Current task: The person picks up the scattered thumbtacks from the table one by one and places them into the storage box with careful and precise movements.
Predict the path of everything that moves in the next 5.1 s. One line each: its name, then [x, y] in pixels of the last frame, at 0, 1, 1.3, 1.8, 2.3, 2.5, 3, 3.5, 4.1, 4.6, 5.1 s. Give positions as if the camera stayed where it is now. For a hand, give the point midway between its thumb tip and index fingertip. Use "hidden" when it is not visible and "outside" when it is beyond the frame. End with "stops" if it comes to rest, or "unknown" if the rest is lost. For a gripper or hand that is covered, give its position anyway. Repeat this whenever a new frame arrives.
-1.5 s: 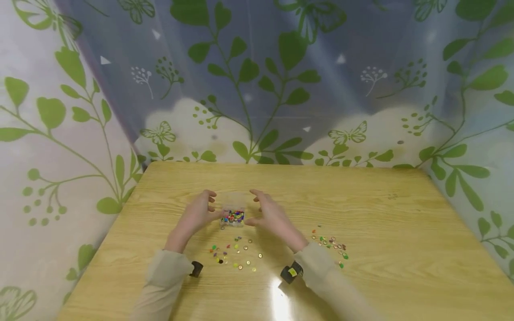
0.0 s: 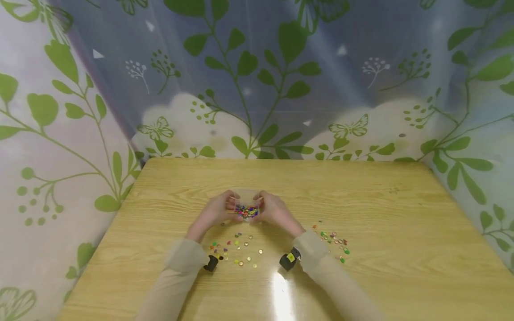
clear plastic thumbtack storage box: [247, 209] [266, 212] [271, 215] [278, 222] [281, 225] [282, 228] stops
left hand: [242, 206] [261, 210] [265, 213] [272, 220] [276, 220] [279, 224] [279, 230] [280, 230] unknown
right hand: [252, 208] [272, 211] [277, 214] [284, 221] [287, 225] [289, 227] [290, 231] [294, 216] [317, 217] stops

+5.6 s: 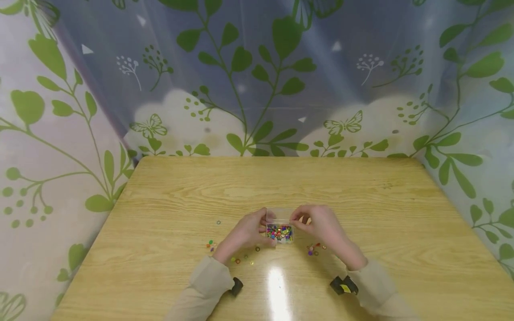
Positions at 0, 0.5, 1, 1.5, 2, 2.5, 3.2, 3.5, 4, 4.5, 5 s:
orange thumbtack: [310, 223] [310, 223] [310, 223] [308, 222] [308, 213] [294, 221] hidden hidden hidden hidden hidden
pink thumbtack: hidden hidden hidden hidden hidden hidden hidden [339, 233] [339, 233] [338, 233] [332, 222]
right hand: [290, 219] [292, 217] [307, 210] [307, 220] [306, 212] [293, 219] [293, 218] [311, 209] [335, 225] [335, 232] [328, 220]

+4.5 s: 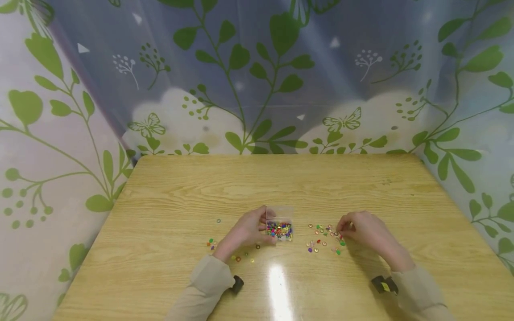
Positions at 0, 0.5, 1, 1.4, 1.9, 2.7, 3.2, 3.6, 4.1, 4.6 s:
pink thumbtack: [338, 230] [332, 219] [301, 221] [284, 224] hidden hidden hidden hidden hidden hidden
copper-colored thumbtack: hidden hidden hidden hidden hidden [339, 235] [339, 234] [329, 229] [304, 223] [288, 225]
right hand: [335, 229] [328, 217] [298, 220] [287, 222] [302, 218] [337, 233] [337, 232] [326, 226] [304, 220] [289, 223]

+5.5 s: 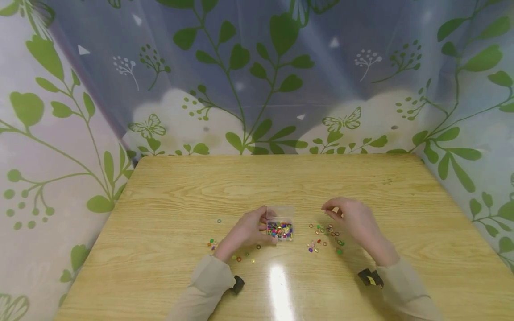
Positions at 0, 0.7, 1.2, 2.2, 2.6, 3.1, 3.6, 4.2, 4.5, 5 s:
gold thumbtack: [329, 226] [328, 224] [314, 217] hidden hidden hidden hidden hidden hidden hidden
copper-colored thumbtack: [311, 226] [311, 226] [311, 226] [311, 226] [311, 226] [309, 224] [306, 216] [287, 222] hidden hidden
right hand: [321, 209] [325, 220] [313, 216] [295, 215] [305, 212] [307, 222] [305, 216] [287, 220] [291, 221] [318, 220]

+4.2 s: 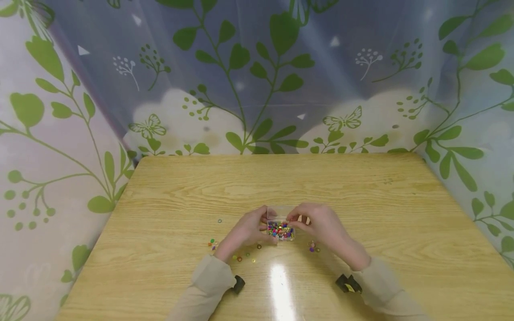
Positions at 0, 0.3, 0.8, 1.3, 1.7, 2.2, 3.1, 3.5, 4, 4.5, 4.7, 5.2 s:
metallic thumbtack: hidden hidden [328, 228] [327, 226] [323, 215] [300, 219] hidden hidden hidden hidden hidden hidden
yellow thumbtack: [321, 225] [321, 225] [321, 225] [321, 225] [321, 225] [321, 225] [321, 225] [320, 223] [321, 213] [297, 218] [288, 219] hidden
right hand: [287, 220] [292, 221] [319, 219] [324, 224] [321, 214] [299, 218] [307, 212] [318, 221] [318, 213] [296, 217] [289, 218] [300, 211]

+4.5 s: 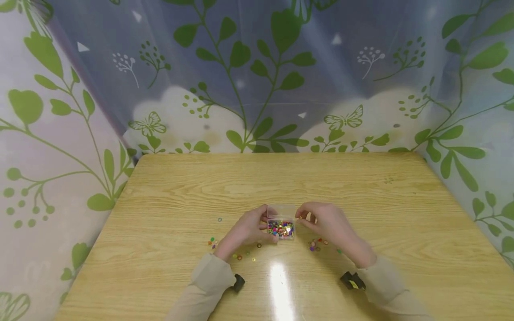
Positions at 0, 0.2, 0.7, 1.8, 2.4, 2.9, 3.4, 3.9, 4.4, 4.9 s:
green thumbtack: hidden hidden hidden [316, 217] [291, 218] hidden hidden hidden hidden hidden
silver thumbtack: [334, 229] [334, 229] [334, 229] [334, 229] [334, 229] [334, 229] [334, 229] [333, 226] [313, 214] [290, 216]
right hand: [296, 217] [290, 217] [301, 210] [315, 216] [292, 215] [302, 208] [328, 218] [329, 222] [312, 214] [291, 215]

